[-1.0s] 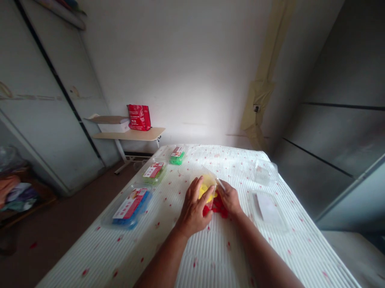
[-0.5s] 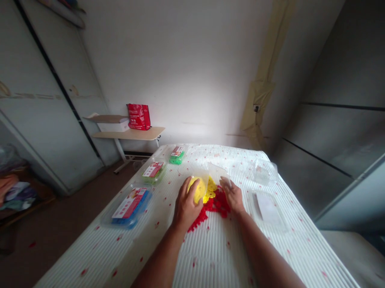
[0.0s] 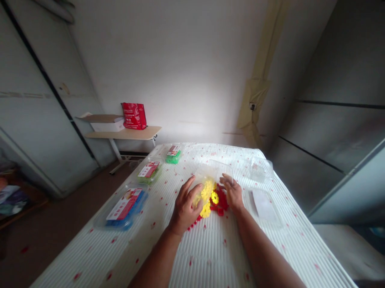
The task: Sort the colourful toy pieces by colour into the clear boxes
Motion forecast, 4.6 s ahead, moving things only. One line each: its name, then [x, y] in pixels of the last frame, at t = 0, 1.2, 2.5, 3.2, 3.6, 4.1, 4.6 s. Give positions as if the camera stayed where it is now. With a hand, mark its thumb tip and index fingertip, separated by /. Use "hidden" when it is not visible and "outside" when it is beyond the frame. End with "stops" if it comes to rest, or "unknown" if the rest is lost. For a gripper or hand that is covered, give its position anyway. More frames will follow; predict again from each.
clear plastic box: [203, 186] [176, 182] [177, 181] [176, 182] [183, 181] [191, 181] [199, 188]
clear labelled lid: [219, 171] [268, 199] [268, 208] [243, 206] [242, 208] [246, 211] [250, 217]
clear labelled lid: [264, 207] [264, 207] [264, 207] [243, 208] [242, 210] [246, 213] [250, 218]
left hand: [197, 199]/[201, 186] [174, 183]/[168, 184] [175, 184]/[169, 184] [175, 183]/[169, 184] [179, 185]/[172, 183] [182, 186]/[178, 183] [178, 183]/[185, 184]
right hand: [224, 180]/[222, 175] [277, 198]/[273, 193] [265, 217]/[276, 206] [240, 216]/[245, 199] [238, 223]/[243, 203] [239, 223]/[246, 205] [223, 190]/[216, 186]

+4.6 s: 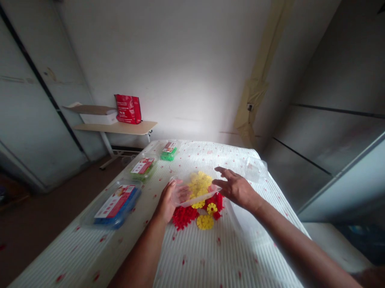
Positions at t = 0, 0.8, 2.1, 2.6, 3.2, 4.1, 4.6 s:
clear plastic box: [195, 186] [235, 160] [233, 164] stops
clear labelled lid: [245, 218] [245, 218] [245, 198] [165, 179] [163, 184] [156, 194] [156, 194]
clear labelled lid: [245, 219] [245, 219] [246, 199] [168, 180] [167, 186] stops
left hand: [173, 181]/[181, 182] [179, 185]/[178, 184] [187, 186]/[186, 180] [155, 185]/[154, 179] [155, 189]/[157, 189] [122, 216]/[104, 200] [116, 217]/[102, 203]
right hand: [219, 189]/[213, 185] [230, 168]/[231, 170] [247, 191]/[251, 190] [173, 174]/[179, 172] [177, 181]/[182, 176] [210, 185]/[211, 183] [222, 191]/[220, 188]

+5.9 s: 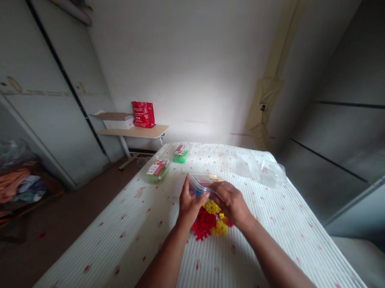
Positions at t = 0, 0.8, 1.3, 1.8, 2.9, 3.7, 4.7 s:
clear labelled lid: [205, 181] [211, 184] [212, 185] [212, 184] [242, 163] [223, 169] [229, 166]
blue toy pieces: [203, 192] [205, 193] [204, 192] [208, 193] [204, 186] [210, 185] [220, 194]
left hand: [207, 192]/[192, 173] [212, 199]/[194, 175] [216, 203]/[195, 176] [216, 201]/[196, 177] [205, 197]/[186, 171] [206, 195]/[214, 169] [203, 191]/[212, 166]
right hand: [212, 195]/[205, 187] [214, 200]/[211, 200] [211, 198]/[212, 200] [217, 195]/[214, 192] [237, 179]/[237, 182] [229, 183]/[225, 186] [231, 181]/[229, 186]

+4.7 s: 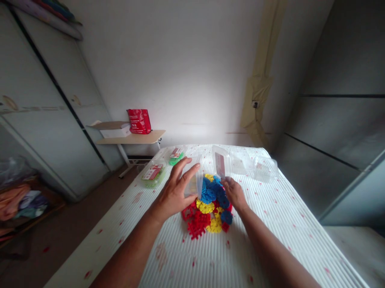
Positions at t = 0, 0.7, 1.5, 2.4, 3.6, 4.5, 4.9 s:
clear plastic box: [192, 181] [205, 159] [215, 160] hidden [214, 162] stops
clear labelled lid: [221, 165] [259, 148] [263, 146] [210, 156] [174, 186] [172, 189] [169, 189]
left hand: [193, 191]/[198, 166] [211, 160]/[200, 154] [224, 167]/[215, 167] [199, 165]/[199, 159] [180, 193]/[169, 182] [177, 206]/[174, 187] [156, 185]/[146, 176]
right hand: [223, 180]/[222, 184] [258, 163]/[256, 165] [262, 161]/[261, 162] [221, 174]/[220, 171] [228, 171]/[228, 173] [230, 171]/[229, 174] [231, 171]/[231, 173]

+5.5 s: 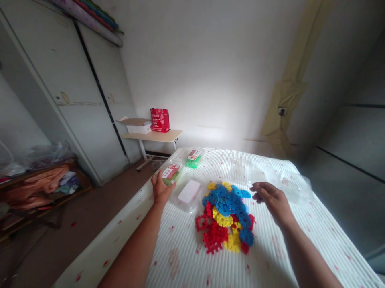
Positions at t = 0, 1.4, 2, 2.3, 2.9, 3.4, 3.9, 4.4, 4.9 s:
clear plastic box: [170, 174] [223, 195] [209, 191] [211, 193] [216, 190] [216, 186] [220, 183] [213, 184] [209, 187]
clear labelled lid: [170, 170] [226, 191] [218, 190] [224, 186] [236, 184] [240, 189] [240, 187] [240, 175] [236, 179]
lime green toy pieces: [171, 178] [219, 198] [207, 190] [210, 193] [223, 203] [230, 229] stops
left hand: [174, 181]/[161, 169] [212, 195]/[226, 191] [214, 196]/[206, 181] [211, 196]/[206, 182] [211, 191]/[208, 180] [214, 191]/[203, 176] [217, 193]/[204, 171] [195, 185]/[212, 181] [193, 188]/[207, 181]
right hand: [256, 185]/[254, 188] [236, 192]/[229, 189] [223, 211]/[228, 215] [235, 199]/[242, 206] [252, 199]/[247, 196] [254, 201]/[250, 200] [253, 198]/[251, 199] [259, 184]/[258, 192] [255, 185]/[253, 191]

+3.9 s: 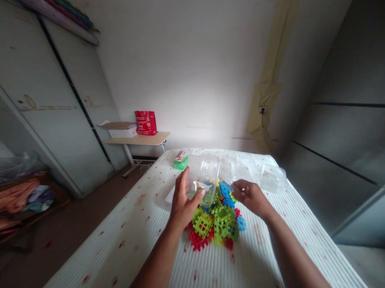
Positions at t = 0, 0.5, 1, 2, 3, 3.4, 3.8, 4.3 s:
clear plastic box: [202, 181] [196, 183] [192, 186] [199, 189] [202, 160] [197, 167] stops
clear labelled lid: [224, 183] [223, 172] [219, 176] [205, 197] [208, 197] [209, 197] [210, 197] [181, 188]
left hand: [200, 191]/[187, 171] [178, 185]/[196, 180] [176, 188]/[191, 181] [182, 189]/[196, 181] [186, 196]/[188, 195] [198, 201]/[198, 196] [202, 203]/[203, 199] [169, 185]/[169, 178]
right hand: [234, 192]/[233, 193] [238, 178]/[238, 186] [235, 180]/[234, 186] [226, 191]/[223, 185] [210, 163]/[208, 163] [210, 170]/[210, 169] [221, 190]/[219, 190] [205, 184]/[204, 177]

